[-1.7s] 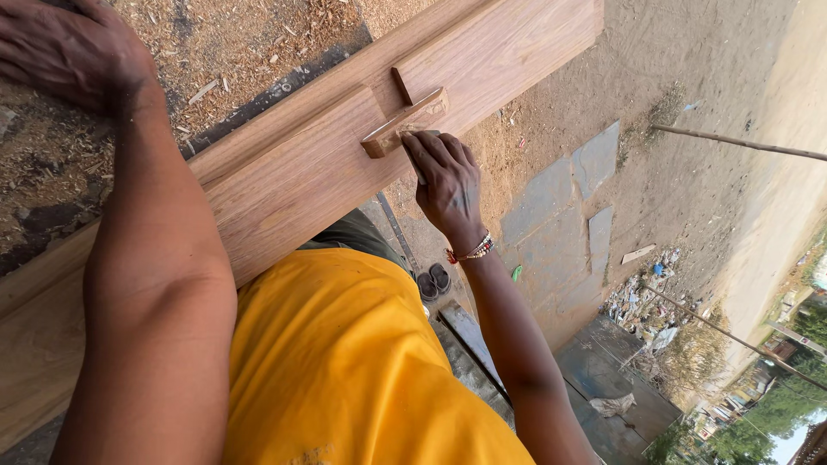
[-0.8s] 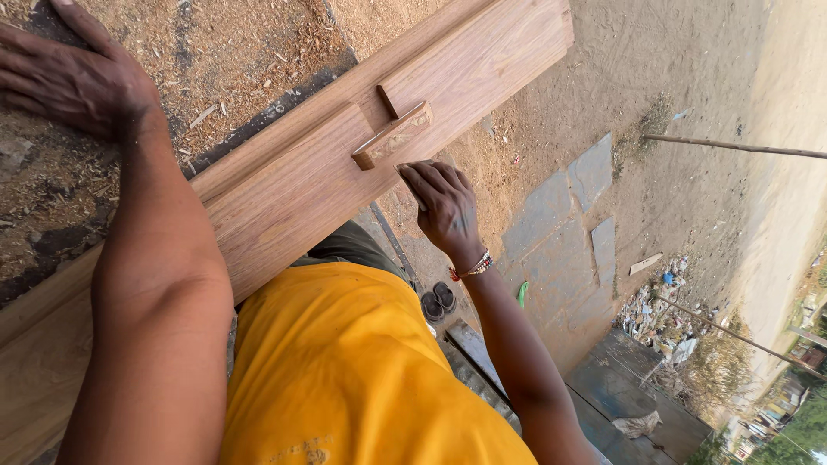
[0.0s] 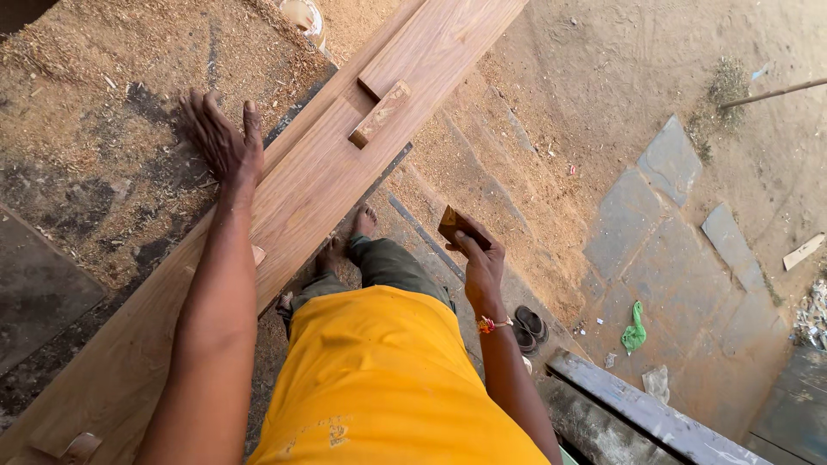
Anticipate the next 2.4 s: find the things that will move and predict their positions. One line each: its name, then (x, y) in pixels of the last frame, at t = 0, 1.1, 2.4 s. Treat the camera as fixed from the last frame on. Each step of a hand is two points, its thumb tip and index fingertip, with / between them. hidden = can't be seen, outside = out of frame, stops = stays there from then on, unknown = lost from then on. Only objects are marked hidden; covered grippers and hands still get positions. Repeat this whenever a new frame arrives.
flat metal putty scraper: (452, 226) (437, 84) outside
left hand: (252, 98)/(212, 83) (204, 137)/(182, 135) outside
right hand: (459, 234)/(461, 215) (441, 79)/(436, 82) outside

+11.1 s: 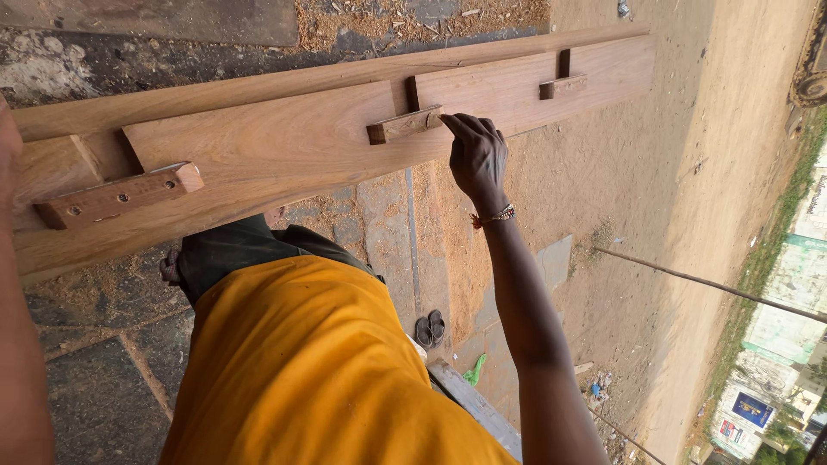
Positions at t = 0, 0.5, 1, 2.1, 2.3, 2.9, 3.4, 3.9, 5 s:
flat metal putty scraper: (448, 119) (443, 119) (443, 134) (445, 133) (439, 125) (427, 135) (402, 204) (347, 245) (224, 191)
right hand: (457, 130)/(443, 115) (454, 133)/(438, 118) (453, 145)/(437, 129) (449, 124)/(450, 137) (441, 111)/(436, 128) (441, 137)/(423, 132) (412, 208)/(408, 190) (362, 249)/(356, 226) (224, 224)/(195, 191)

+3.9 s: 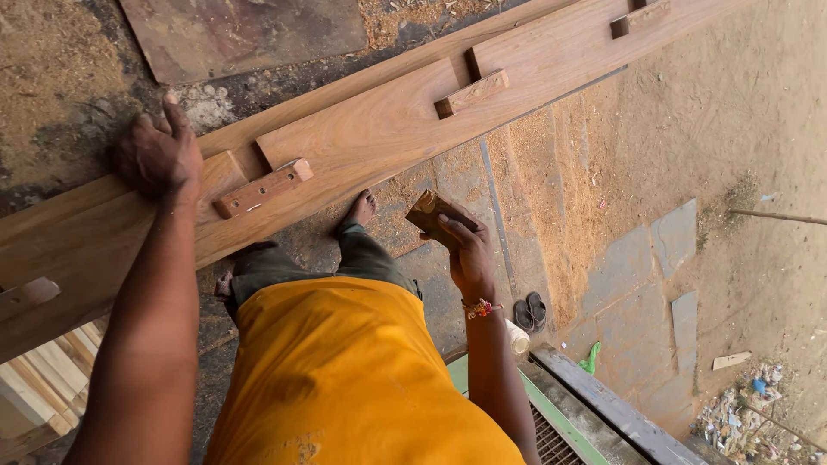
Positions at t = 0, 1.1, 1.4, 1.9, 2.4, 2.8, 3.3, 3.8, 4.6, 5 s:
flat metal putty scraper: (430, 216) (326, 182) (327, 195) (315, 171) (295, 193) (324, 182) (312, 173) (322, 179) (312, 178) (318, 183)
left hand: (171, 96)/(170, 134) (231, 108)/(210, 109) (237, 110)/(219, 115) (236, 111)/(215, 105) (237, 112)/(216, 109) (237, 111)/(217, 110) (237, 110)/(216, 111) (235, 111)/(213, 113) (232, 109)/(212, 106) (225, 103)/(206, 114)
right hand: (443, 217)/(436, 199) (329, 210)/(305, 185) (338, 210)/(318, 190) (316, 171)/(305, 178) (305, 193)/(296, 183) (328, 200)/(310, 178) (324, 196)/(299, 175) (333, 206)/(302, 183) (322, 201)/(296, 179) (327, 205)/(299, 183)

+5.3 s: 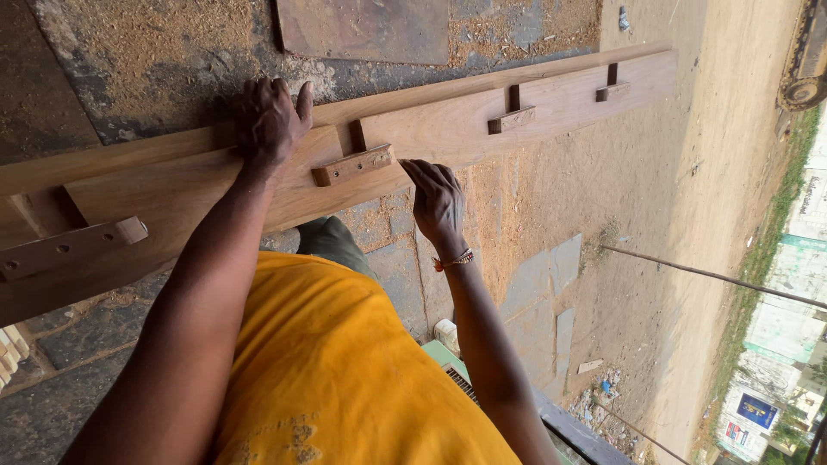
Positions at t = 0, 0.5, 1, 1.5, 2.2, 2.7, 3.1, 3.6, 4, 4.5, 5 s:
flat metal putty scraper: (407, 164) (409, 164) (406, 168) (419, 40) outside outside (425, 112) (370, 188) (372, 183) (379, 173) (378, 180)
left hand: (316, 77)/(279, 71) (310, 81)/(272, 77) (298, 90)/(263, 91) (301, 92)/(269, 72) (303, 95)/(269, 82) (306, 86)/(272, 81) (313, 73)/(280, 66) outside outside/(19, 20) (59, 11)/(59, 53) (58, 14)/(60, 46)
right hand: (418, 177)/(405, 159) (414, 161)/(406, 150) (411, 170)/(401, 155) (426, 37)/(416, 21) outside outside (442, 114)/(425, 99) (379, 206)/(371, 185) (363, 207)/(356, 175) (389, 189)/(381, 170) (373, 202)/(366, 176)

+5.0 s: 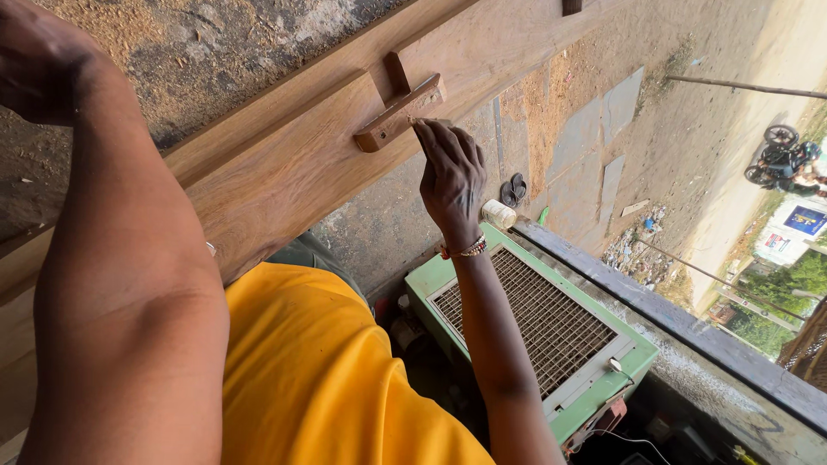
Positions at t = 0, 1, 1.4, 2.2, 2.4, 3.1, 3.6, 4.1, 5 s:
flat metal putty scraper: (430, 124) (426, 126) (439, 122) (408, 132) (430, 121) (412, 139) (403, 151) (396, 139) (403, 166)
left hand: outside/(7, 18) outside/(19, 43) outside/(17, 37) outside/(13, 39) outside/(8, 33) outside outside outside outside
right hand: (427, 152)/(415, 123) (426, 155)/(405, 123) (434, 155)/(424, 122) (417, 156)/(401, 128) (425, 150)/(408, 122) (410, 165)/(399, 138) (404, 172)/(390, 145) (396, 165)/(384, 138) (404, 164)/(401, 160)

